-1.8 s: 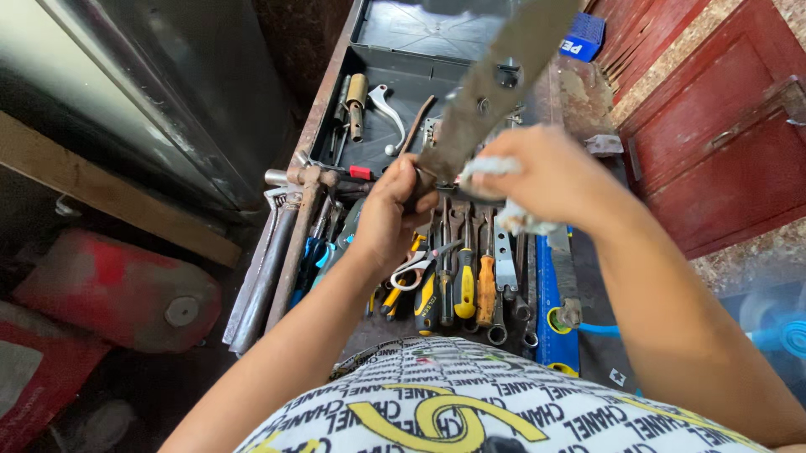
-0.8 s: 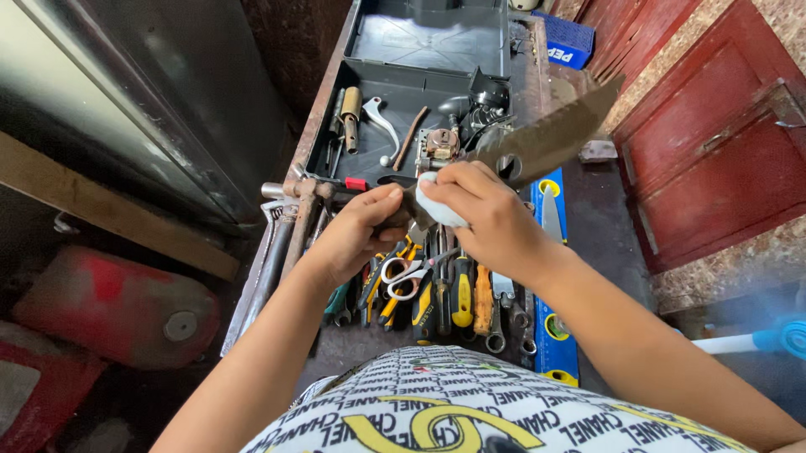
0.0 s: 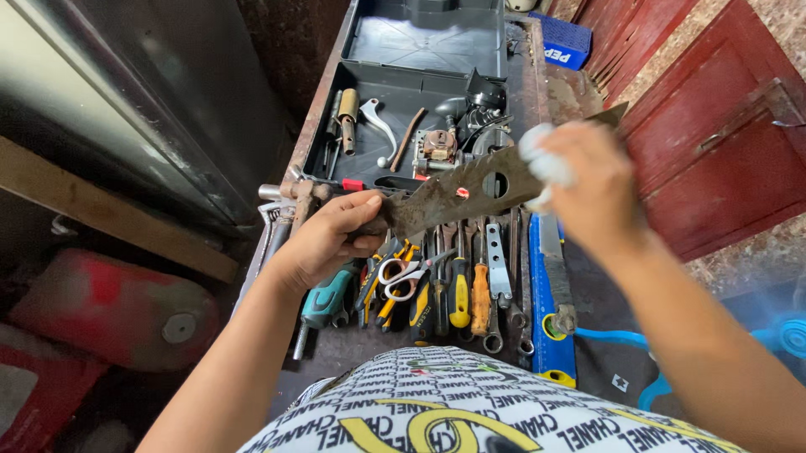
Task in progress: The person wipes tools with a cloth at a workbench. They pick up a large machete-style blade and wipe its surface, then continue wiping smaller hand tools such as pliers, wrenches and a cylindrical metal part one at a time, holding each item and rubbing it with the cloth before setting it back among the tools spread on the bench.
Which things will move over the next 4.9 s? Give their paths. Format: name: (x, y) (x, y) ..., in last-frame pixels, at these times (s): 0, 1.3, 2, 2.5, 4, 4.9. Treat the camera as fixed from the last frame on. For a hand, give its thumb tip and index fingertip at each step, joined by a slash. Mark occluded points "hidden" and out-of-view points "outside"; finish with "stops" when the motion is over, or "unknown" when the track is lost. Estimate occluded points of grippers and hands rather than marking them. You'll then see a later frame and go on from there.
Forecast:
large machete blade with holes: (485, 182) (489, 176) (496, 200) (507, 181) (630, 176) (651, 176)
stained white cloth: (542, 161) (493, 214) (539, 192) (479, 259) (556, 272) (596, 337)
narrow knife with dark wrapped handle: (555, 267) (555, 267) (555, 267) (555, 267) (555, 267) (596, 262)
left hand: (375, 201)/(381, 218) (383, 195)/(377, 214) (388, 205)/(387, 220) (412, 211)/(425, 223) (509, 262)/(513, 270) (543, 275)/(544, 276)
right hand: (558, 180)/(549, 152) (499, 223)/(493, 198) (541, 197)/(538, 181) (476, 225)/(467, 211) (562, 222)/(559, 222) (576, 293)/(585, 295)

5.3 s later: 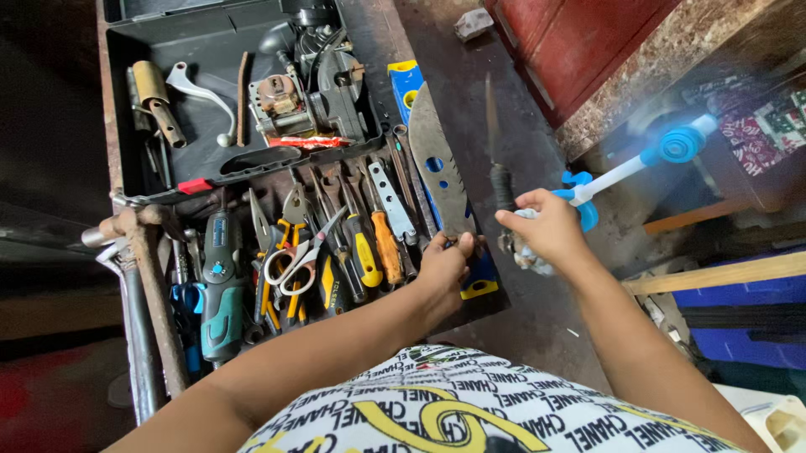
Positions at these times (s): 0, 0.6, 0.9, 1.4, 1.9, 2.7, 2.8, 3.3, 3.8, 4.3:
large machete blade with holes: (438, 174) (441, 179) (444, 180) (435, 176) (442, 142) stops
stained white cloth: (529, 249) (499, 231) (472, 235) (451, 241) (466, 239) (476, 232) (433, 211) (328, 186) (308, 194) (260, 142)
narrow knife with dark wrapped handle: (500, 176) (464, 190) (459, 186) (447, 181) (451, 189) (426, 129) stops
left hand: (470, 234)/(472, 236) (460, 253)/(457, 252) (460, 265)/(470, 268) (431, 257)/(435, 251) (390, 240)/(394, 237) (318, 219)/(326, 219) (316, 208)/(326, 211) (316, 197)/(321, 175) (265, 156)/(288, 151) (317, 220)/(329, 182)
right hand: (500, 216)/(519, 205) (477, 231)/(497, 213) (458, 240)/(479, 218) (437, 249)/(458, 213) (452, 242)/(470, 205) (433, 206)/(454, 188) (412, 181)/(414, 168) (327, 148)/(309, 147) (331, 169)/(320, 157) (355, 116)/(302, 147)

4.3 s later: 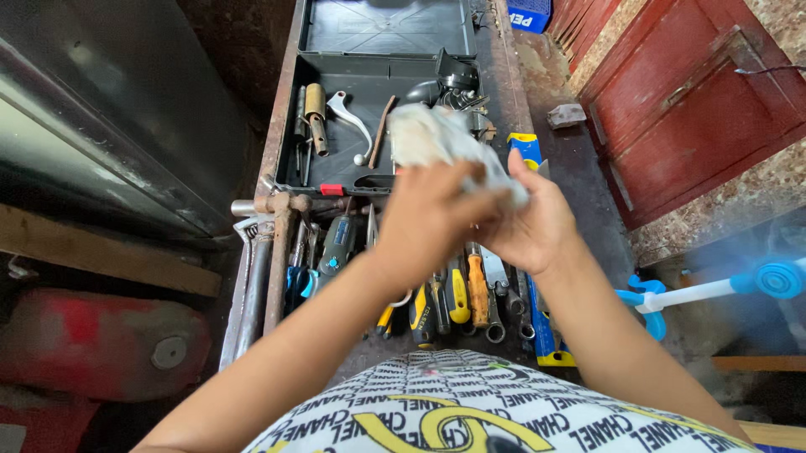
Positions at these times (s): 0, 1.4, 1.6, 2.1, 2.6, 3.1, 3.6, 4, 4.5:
stained white cloth: (447, 148) (457, 225) (460, 218) (471, 190) (480, 201) (489, 94) (430, 226) (438, 246) (454, 207)
silver brake lever: (354, 121) (354, 121) (354, 121) (354, 121) (353, 110) (361, 158) (378, 268) (406, 295) (414, 315)
left hand: (474, 218)/(505, 190) (444, 188)/(437, 182) (446, 189)/(446, 184) (404, 179)/(389, 176) (371, 140)/(362, 130) (443, 262)/(457, 237) (397, 270)/(395, 263) (405, 301)/(401, 298) (432, 185)/(434, 185)
right hand: (518, 149)/(467, 161) (464, 219)/(448, 211) (472, 215)/(456, 203) (495, 172)/(474, 168) (497, 184)/(485, 180) (556, 98)/(504, 101) (454, 194)/(444, 185) (450, 240)/(449, 226) (482, 201)/(476, 189)

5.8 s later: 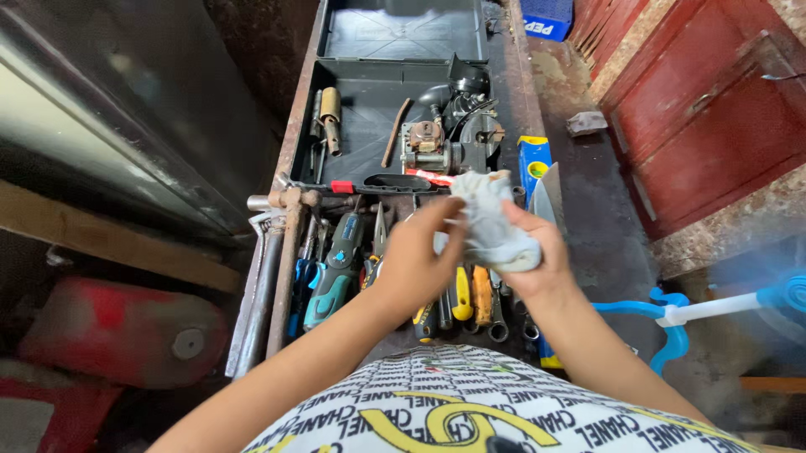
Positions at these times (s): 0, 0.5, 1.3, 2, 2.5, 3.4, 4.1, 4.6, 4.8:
stained white cloth: (491, 223) (512, 217) (480, 187) (480, 188) (446, 208) (487, 196) (504, 203) (500, 207) (508, 202)
silver brake lever: (440, 242) (442, 247) (451, 222) (474, 215) (442, 238) (466, 240) (462, 244) (457, 228) (463, 226)
left hand: (464, 227)/(463, 205) (432, 282)/(428, 268) (447, 258)/(452, 230) (457, 260)/(460, 237) (440, 267)/(440, 245) (468, 248)/(458, 241) (398, 248)/(393, 244) (420, 277)/(412, 252) (224, 261)/(241, 260)
right hand: (513, 201)/(487, 191) (536, 197)/(514, 180) (491, 150)/(474, 156) (496, 156)/(487, 170) (451, 182)/(455, 197) (498, 150)/(491, 181) (523, 151)/(520, 170) (518, 150)/(514, 168) (529, 143)/(524, 164)

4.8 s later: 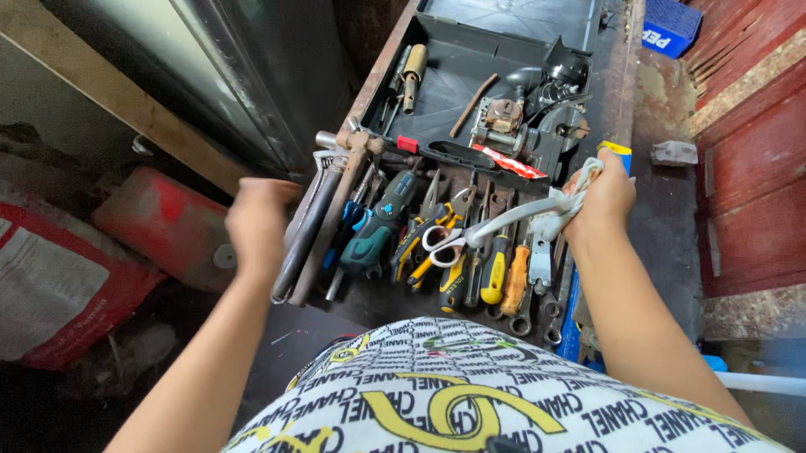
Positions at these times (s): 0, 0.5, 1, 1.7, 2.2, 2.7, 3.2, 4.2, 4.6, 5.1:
stained white cloth: (564, 205) (545, 205) (541, 194) (520, 164) (453, 161) (455, 181) (445, 232) (474, 237) (483, 241) (542, 257)
silver brake lever: (510, 218) (492, 224) (496, 203) (500, 191) (452, 118) (436, 159) (403, 164) (439, 204) (453, 211) (494, 205)
left hand: (280, 181)/(293, 186) (354, 196)/(370, 203) (471, 208)/(470, 233) (495, 209)/(484, 221) (485, 204)/(499, 214) (432, 152)/(440, 170) (367, 148)/(382, 146) (434, 168)/(427, 163) (448, 185)/(440, 169) (501, 215)/(502, 219)
right hand: (606, 150)/(593, 170) (576, 152)/(566, 170) (580, 143)/(563, 152) (570, 111)/(522, 121) (461, 146)/(474, 141) (452, 201)/(464, 190) (452, 210)/(433, 201) (475, 205)/(474, 236) (496, 200)/(466, 237) (572, 220)/(561, 250)

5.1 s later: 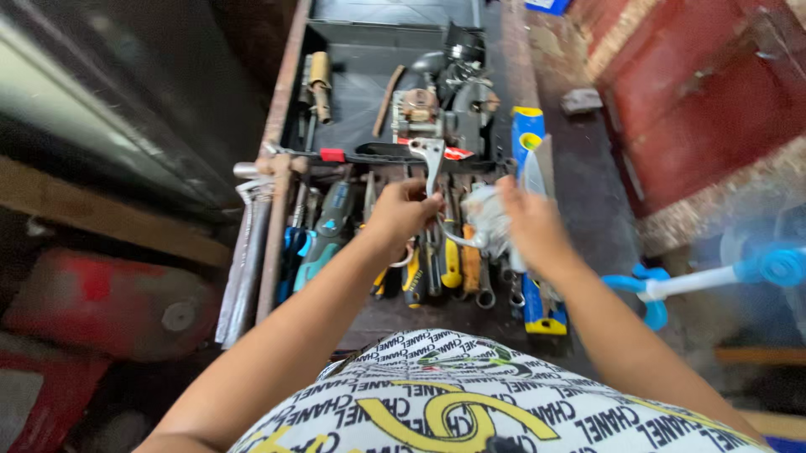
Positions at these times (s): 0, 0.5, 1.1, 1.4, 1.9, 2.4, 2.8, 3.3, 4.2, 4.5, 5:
stained white cloth: (491, 224) (582, 239) (554, 225) (525, 198) (482, 158) (483, 163) (482, 169) (485, 175) (505, 153) (500, 134) (514, 121)
silver brake lever: (432, 189) (489, 227) (501, 228) (495, 249) stops
thin metal hex key rod: (309, 132) (309, 132) (309, 132) (309, 132) (309, 132) hidden hidden hidden (482, 179) (472, 173) (467, 174)
left hand: (443, 196)/(445, 198) (492, 228)/(479, 222) (506, 217)/(493, 212) (445, 190)/(442, 190) (355, 129)/(351, 131) (329, 120)/(314, 107) (345, 118)/(322, 106) (329, 122)/(316, 113) (464, 212)/(465, 202) (478, 188)/(471, 197) (446, 193)/(436, 205)
right hand: (507, 182)/(506, 212) (626, 203)/(582, 207) (593, 188)/(551, 197) (557, 157)/(520, 157) (522, 125)/(486, 114) (518, 131)/(484, 124) (517, 137)/(483, 131) (520, 143)/(485, 137) (520, 111)/(502, 126) (508, 84)/(484, 101) (538, 67)/(502, 86)

